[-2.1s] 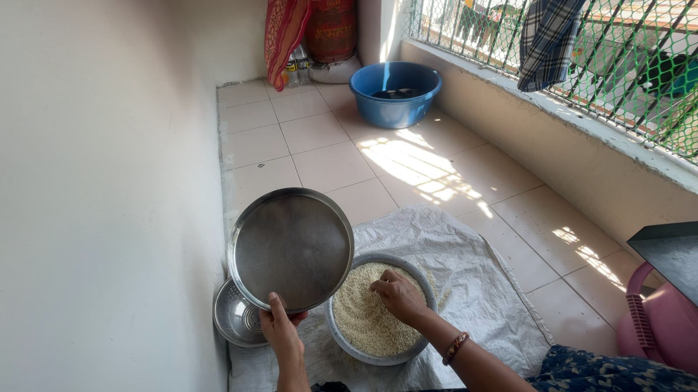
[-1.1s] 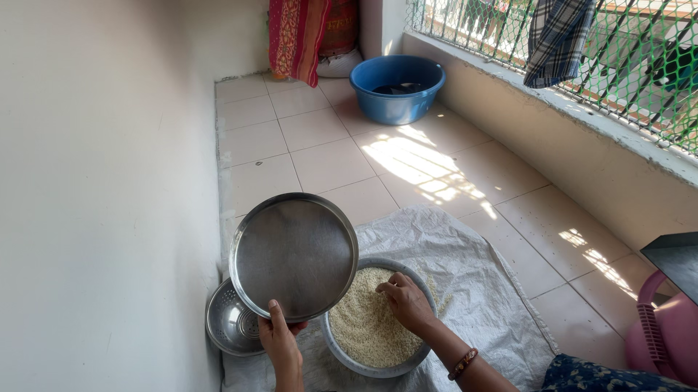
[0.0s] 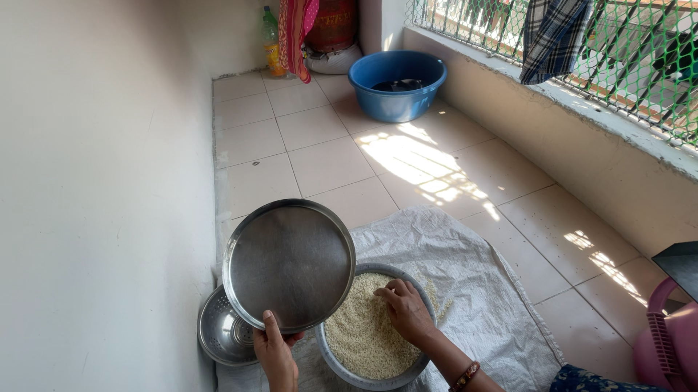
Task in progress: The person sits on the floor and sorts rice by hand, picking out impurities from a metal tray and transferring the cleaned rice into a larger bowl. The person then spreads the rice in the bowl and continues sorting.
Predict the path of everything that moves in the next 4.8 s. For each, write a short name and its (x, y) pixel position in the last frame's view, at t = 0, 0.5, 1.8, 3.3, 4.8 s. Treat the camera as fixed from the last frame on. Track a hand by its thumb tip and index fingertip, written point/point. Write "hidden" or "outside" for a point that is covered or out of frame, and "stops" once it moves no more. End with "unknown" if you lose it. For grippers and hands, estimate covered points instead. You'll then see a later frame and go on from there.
left hand: (266, 313)/(279, 314) (265, 313)/(275, 313) (265, 313)/(274, 311) (257, 315)/(266, 312) (254, 316)/(263, 313)
right hand: (386, 300)/(376, 294) (387, 302)/(376, 289) (371, 333)/(383, 292) (335, 342)/(338, 301) (373, 296)/(373, 294)

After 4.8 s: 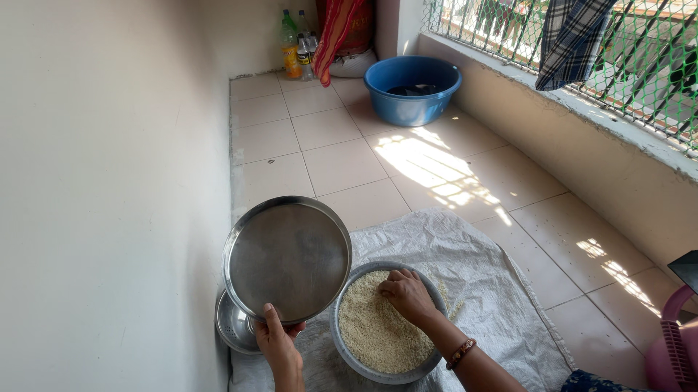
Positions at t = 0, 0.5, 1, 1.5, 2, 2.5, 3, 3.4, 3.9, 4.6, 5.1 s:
right hand: (381, 293)/(382, 291) (389, 294)/(381, 291) (367, 329)/(366, 323) (400, 289)/(394, 282) (413, 289)/(398, 276) (380, 337)/(362, 336) (412, 288)/(399, 281) (397, 295)/(377, 276) (417, 296)/(408, 303) (417, 294)/(417, 299) (418, 292)/(418, 296)

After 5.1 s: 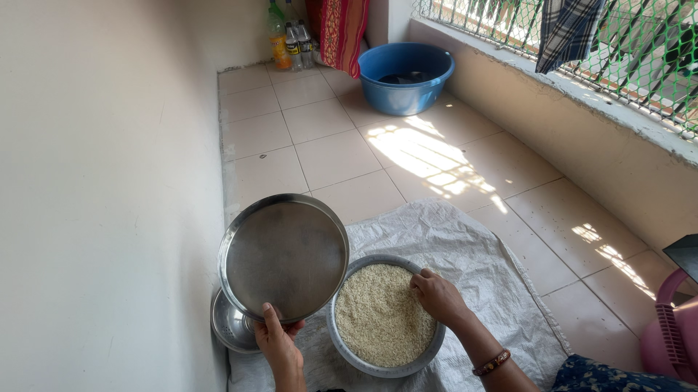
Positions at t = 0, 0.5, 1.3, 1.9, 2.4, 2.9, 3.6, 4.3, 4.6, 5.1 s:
right hand: (415, 285)/(415, 289) (410, 288)/(400, 279) (398, 280)/(384, 278) (394, 285)/(388, 285) (390, 284)/(391, 284) (394, 286)/(392, 283) (395, 281)/(391, 283) (397, 283)/(391, 284) (407, 285)/(396, 281) (397, 355)/(388, 358)

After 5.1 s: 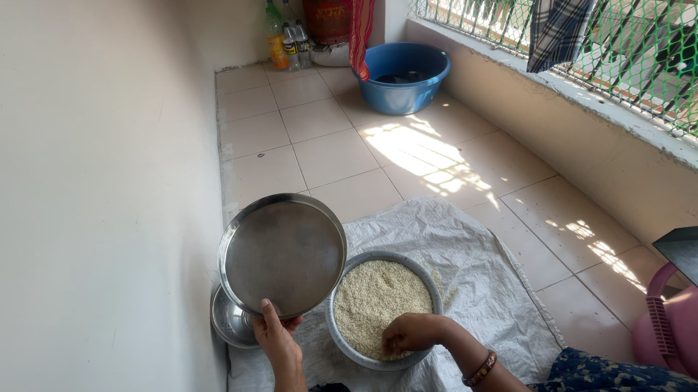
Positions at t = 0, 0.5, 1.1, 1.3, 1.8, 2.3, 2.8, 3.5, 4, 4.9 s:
right hand: (395, 350)/(386, 353) (385, 343)/(384, 347) (375, 304)/(372, 309) (381, 317)/(378, 323) (379, 351)/(376, 353) (414, 280)/(413, 272) (417, 275)/(415, 271) (418, 275)/(416, 271) (418, 275)/(415, 273) (427, 283)/(436, 274)

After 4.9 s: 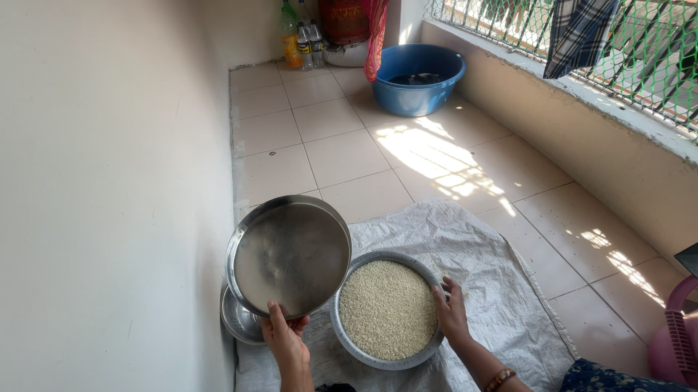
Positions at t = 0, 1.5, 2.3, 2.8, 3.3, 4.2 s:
right hand: (436, 288)/(445, 278) (446, 312)/(456, 299) (442, 320)/(449, 302) (443, 315)/(446, 298) stops

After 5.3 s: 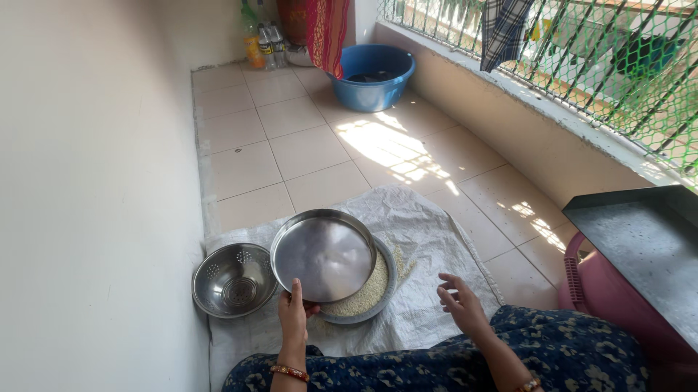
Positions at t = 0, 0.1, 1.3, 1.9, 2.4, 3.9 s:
round steel plate: (323, 256) (326, 258) (290, 256) (283, 258) (296, 259) (367, 294)
left hand: (295, 280)/(304, 285) (298, 281)/(306, 287) (267, 294)/(278, 290) (262, 296)/(274, 293) (271, 295)/(283, 294) (270, 302)/(279, 314)
right hand: (440, 289)/(441, 276) (450, 294)/(450, 281) (378, 302)/(374, 297) (385, 299)/(376, 298) (409, 296)/(409, 287) (404, 268)/(403, 268)

